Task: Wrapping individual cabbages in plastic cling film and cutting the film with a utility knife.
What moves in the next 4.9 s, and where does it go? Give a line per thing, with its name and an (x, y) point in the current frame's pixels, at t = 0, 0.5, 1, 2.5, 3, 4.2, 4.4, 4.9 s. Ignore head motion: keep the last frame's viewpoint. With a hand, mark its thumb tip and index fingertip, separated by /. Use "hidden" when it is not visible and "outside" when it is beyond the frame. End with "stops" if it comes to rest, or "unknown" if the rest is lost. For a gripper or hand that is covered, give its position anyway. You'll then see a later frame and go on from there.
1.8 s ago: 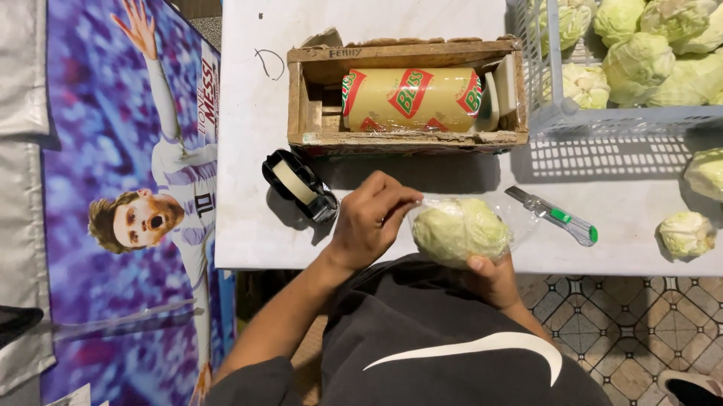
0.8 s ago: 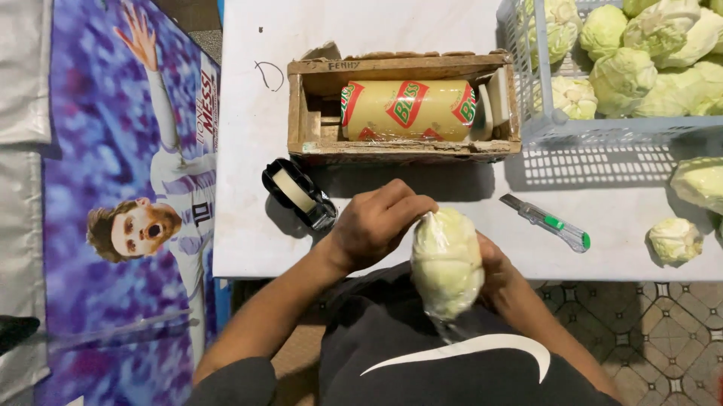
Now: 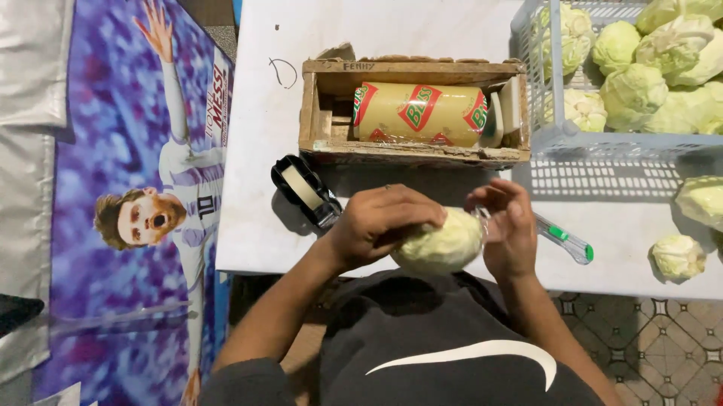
pale green cabbage in cling film: (441, 241) (461, 268) (446, 274) (366, 204) (301, 214) (247, 155) stops
left hand: (429, 228)/(444, 224) (446, 252)/(464, 248) (440, 242)/(451, 237) (367, 219)/(326, 201) (314, 230)/(296, 204) (285, 153)/(219, 164) stops
right hand: (517, 206)/(495, 183) (458, 218)/(418, 204) (436, 227)/(424, 221) (358, 227)/(385, 192) (326, 238)/(324, 203) (329, 225)/(333, 232) (329, 229)/(333, 238) (332, 226)/(336, 233)

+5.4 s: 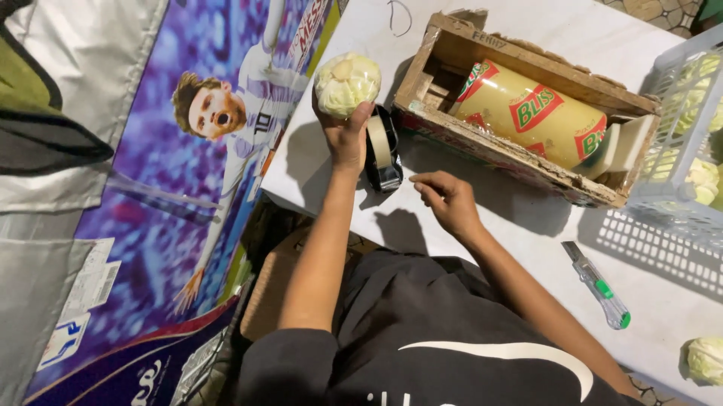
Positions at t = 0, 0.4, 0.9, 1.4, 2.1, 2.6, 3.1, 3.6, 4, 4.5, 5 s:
pale green cabbage in cling film: (347, 86) (422, 99) (457, 113) (461, 118) (461, 128) (467, 140) (470, 144) (476, 150) (482, 154) (489, 161) (518, 208)
left hand: (372, 98)/(321, 77) (426, 129)/(394, 80) (445, 143)/(416, 89) (477, 161)/(419, 95) (454, 158)/(421, 108) (479, 173)/(435, 115) (482, 180)/(437, 116) (464, 169)/(437, 121) (470, 173)/(443, 126) (485, 199)/(453, 120) (489, 238)/(493, 183)
right hand: (416, 185)/(412, 178) (438, 182)/(454, 122) (462, 160)/(478, 128) (470, 158)/(477, 138) (476, 161)/(477, 140) (471, 180)/(490, 154) (494, 176)/(496, 159) (500, 178)/(497, 162) (496, 174)/(501, 168) (541, 176)/(549, 159) (503, 246)/(542, 175)

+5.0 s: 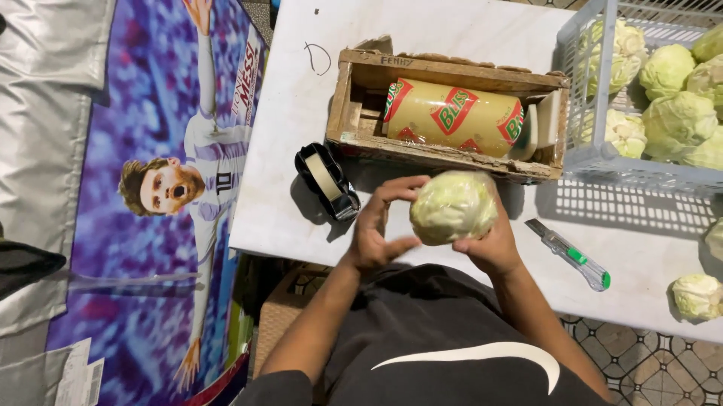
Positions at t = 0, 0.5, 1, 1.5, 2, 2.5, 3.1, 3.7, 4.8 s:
pale green cabbage in cling film: (453, 208) (450, 228) (450, 235) (451, 238) (445, 231) (453, 234) stops
left hand: (424, 246)/(415, 194) (417, 203)/(418, 202) (430, 201)/(428, 200) (431, 209)/(434, 190) (430, 184)/(434, 184) (415, 227)/(433, 221) (419, 226)/(421, 222) (444, 227)/(443, 225) (430, 223)/(421, 231)
right hand: (447, 248)/(467, 172) (441, 269)/(460, 195) (440, 271)/(459, 204) (441, 273)/(459, 207) (452, 278)/(464, 198) (457, 279)/(471, 199) (443, 264)/(475, 197) (429, 258)/(466, 200) (432, 252)/(475, 204)

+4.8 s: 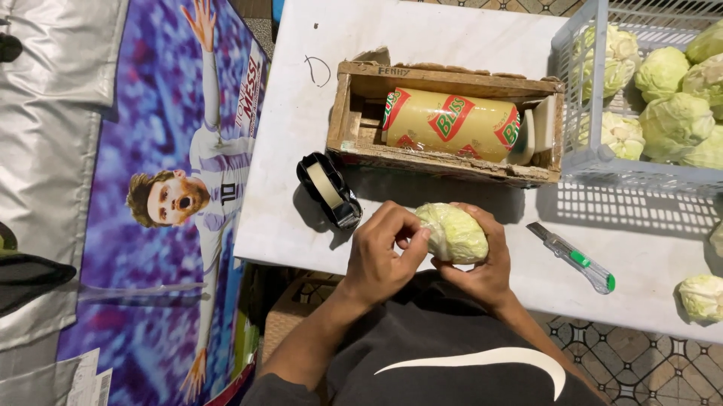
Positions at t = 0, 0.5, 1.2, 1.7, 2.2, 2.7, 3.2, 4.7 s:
pale green cabbage in cling film: (451, 233) (451, 239) (460, 235) (458, 239) (468, 241) (464, 236) (459, 235) (492, 208)
left hand: (427, 228)/(419, 236) (423, 230)/(408, 213) (423, 239)/(418, 225) (387, 181)/(388, 188) (434, 224)/(440, 216) (425, 205)/(413, 213) (424, 201)/(419, 208) (474, 215)/(480, 207)
right hand: (432, 257)/(471, 209) (429, 266)/(469, 216) (441, 259)/(482, 214) (440, 262)/(479, 220) (448, 263)/(488, 221) (449, 257)/(485, 218) (444, 257)/(479, 218) (469, 228)/(517, 187)

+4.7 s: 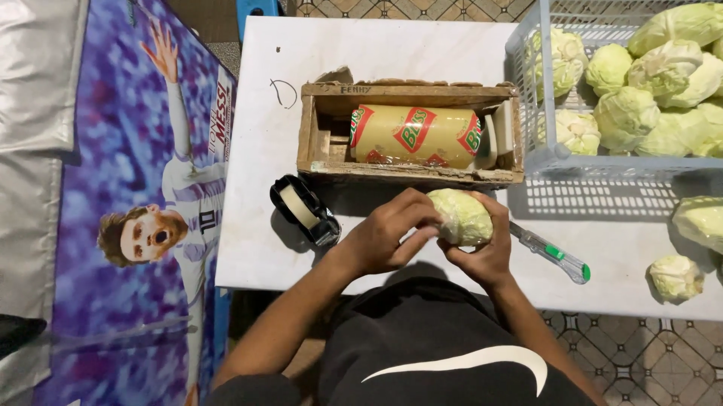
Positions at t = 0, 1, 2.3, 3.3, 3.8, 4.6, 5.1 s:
pale green cabbage in cling film: (459, 218) (450, 228) (436, 238) (429, 245) (429, 239) (409, 232) (443, 264)
left hand: (437, 228)/(443, 220) (430, 228)/(428, 228) (406, 222)/(402, 226) (399, 220)/(409, 214) (407, 217)/(413, 214) (376, 204)/(379, 199) (416, 250)/(420, 244)
right hand: (442, 237)/(482, 193) (429, 249)/(468, 204) (427, 264)/(463, 215) (422, 274)/(450, 223) (420, 269)/(453, 216) (420, 263)/(436, 212) (469, 225)/(433, 205)

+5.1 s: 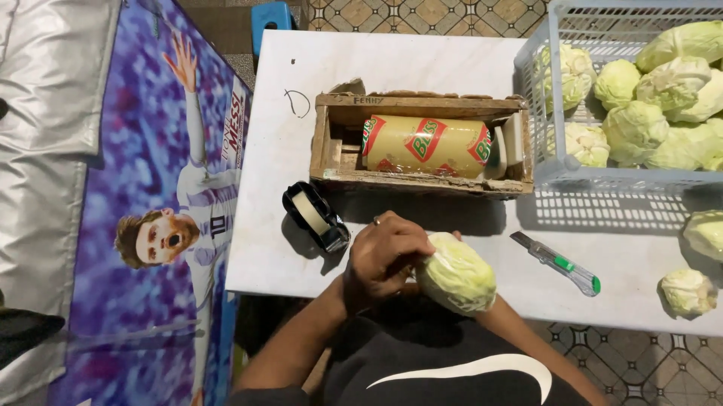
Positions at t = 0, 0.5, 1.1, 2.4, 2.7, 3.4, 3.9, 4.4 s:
pale green cabbage in cling film: (455, 272) (431, 256) (410, 228) (297, 197) (267, 175) (275, 173) stops
left hand: (431, 256)/(436, 250) (407, 244)/(414, 238) (381, 220)/(384, 217) (279, 215)/(286, 186) (286, 182)/(243, 176) (307, 182)/(243, 176) (300, 183)/(248, 178) (296, 184)/(245, 178)
right hand: (481, 234)/(444, 214) (495, 245)/(468, 243) (423, 260)/(441, 208) (353, 234)/(352, 195) (333, 238)/(335, 230) (332, 238)/(336, 236) (338, 246)/(340, 253) (338, 248)/(346, 260)

